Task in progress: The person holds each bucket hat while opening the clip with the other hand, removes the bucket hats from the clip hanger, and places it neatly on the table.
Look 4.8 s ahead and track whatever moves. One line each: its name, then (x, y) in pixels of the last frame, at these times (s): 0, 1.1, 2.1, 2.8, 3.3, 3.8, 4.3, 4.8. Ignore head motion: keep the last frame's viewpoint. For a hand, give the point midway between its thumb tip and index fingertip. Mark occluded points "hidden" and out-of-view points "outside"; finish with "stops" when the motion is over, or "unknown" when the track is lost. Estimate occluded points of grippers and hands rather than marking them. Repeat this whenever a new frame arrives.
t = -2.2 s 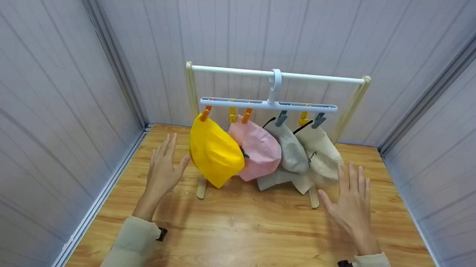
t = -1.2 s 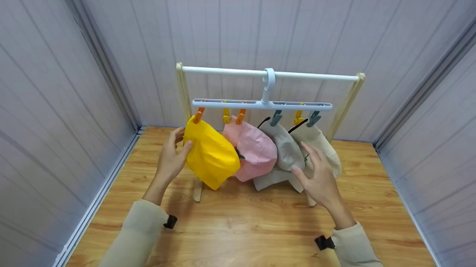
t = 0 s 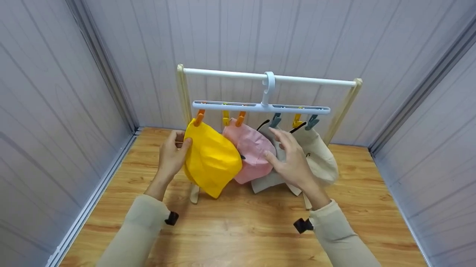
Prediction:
yellow bucket hat: (210, 158) (212, 164) (213, 166) (213, 166) (212, 167) (211, 167) stops
right hand: (263, 138) (232, 129) (205, 122) (198, 113) stops

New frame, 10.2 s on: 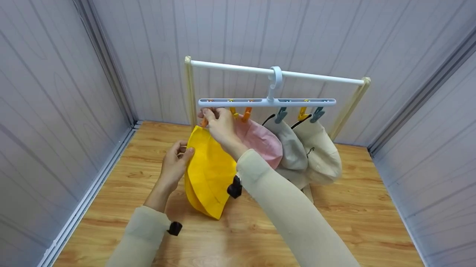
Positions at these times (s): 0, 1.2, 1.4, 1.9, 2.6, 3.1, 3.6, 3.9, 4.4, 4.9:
orange clip: (205, 120) (204, 120) (205, 120) (205, 120) (206, 120) (206, 120) (206, 119) (207, 118) (207, 116) (205, 108)

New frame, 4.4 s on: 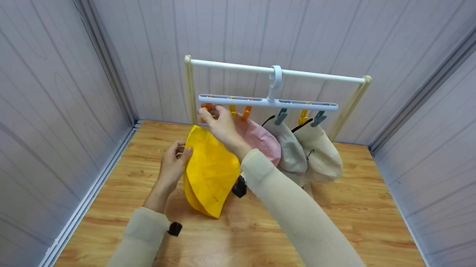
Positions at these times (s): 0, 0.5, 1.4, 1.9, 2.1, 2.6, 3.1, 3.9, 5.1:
yellow bucket hat: (210, 171) (209, 170) (209, 168) (210, 167) (210, 166) (212, 165) (212, 164) (213, 165) (199, 176)
left hand: (189, 145) (190, 143) (189, 143) (189, 142) (189, 141) (190, 141) (189, 141) (188, 142) (164, 159)
right hand: (198, 107) (200, 107) (225, 126) (242, 146) (246, 151) (247, 160) (243, 173) (234, 182) (229, 180)

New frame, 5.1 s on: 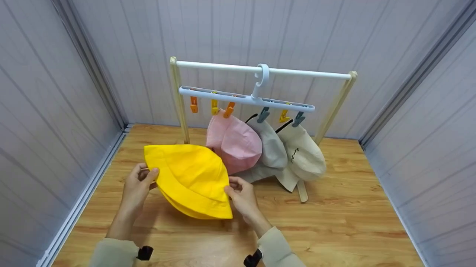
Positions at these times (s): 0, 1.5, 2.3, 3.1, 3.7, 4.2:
yellow bucket hat: (191, 180) (174, 187) (163, 193) (157, 197) (154, 196) (153, 195)
left hand: (154, 165) (135, 183) (126, 190) (120, 195) (115, 198) (114, 197)
right hand: (223, 182) (204, 179) (195, 190) (191, 197) stops

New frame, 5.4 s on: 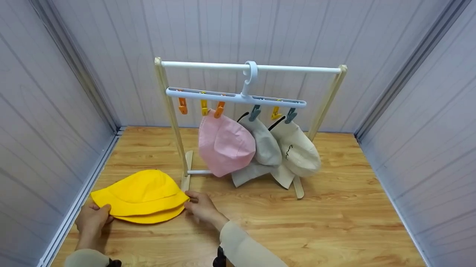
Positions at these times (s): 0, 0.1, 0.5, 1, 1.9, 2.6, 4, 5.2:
left hand: (102, 207) (102, 208) (104, 210) (97, 208) (159, 160) (187, 141) (202, 124) (204, 124)
right hand: (182, 197) (182, 198) (183, 197) (190, 192) (225, 160) (243, 143) (240, 124) (226, 110)

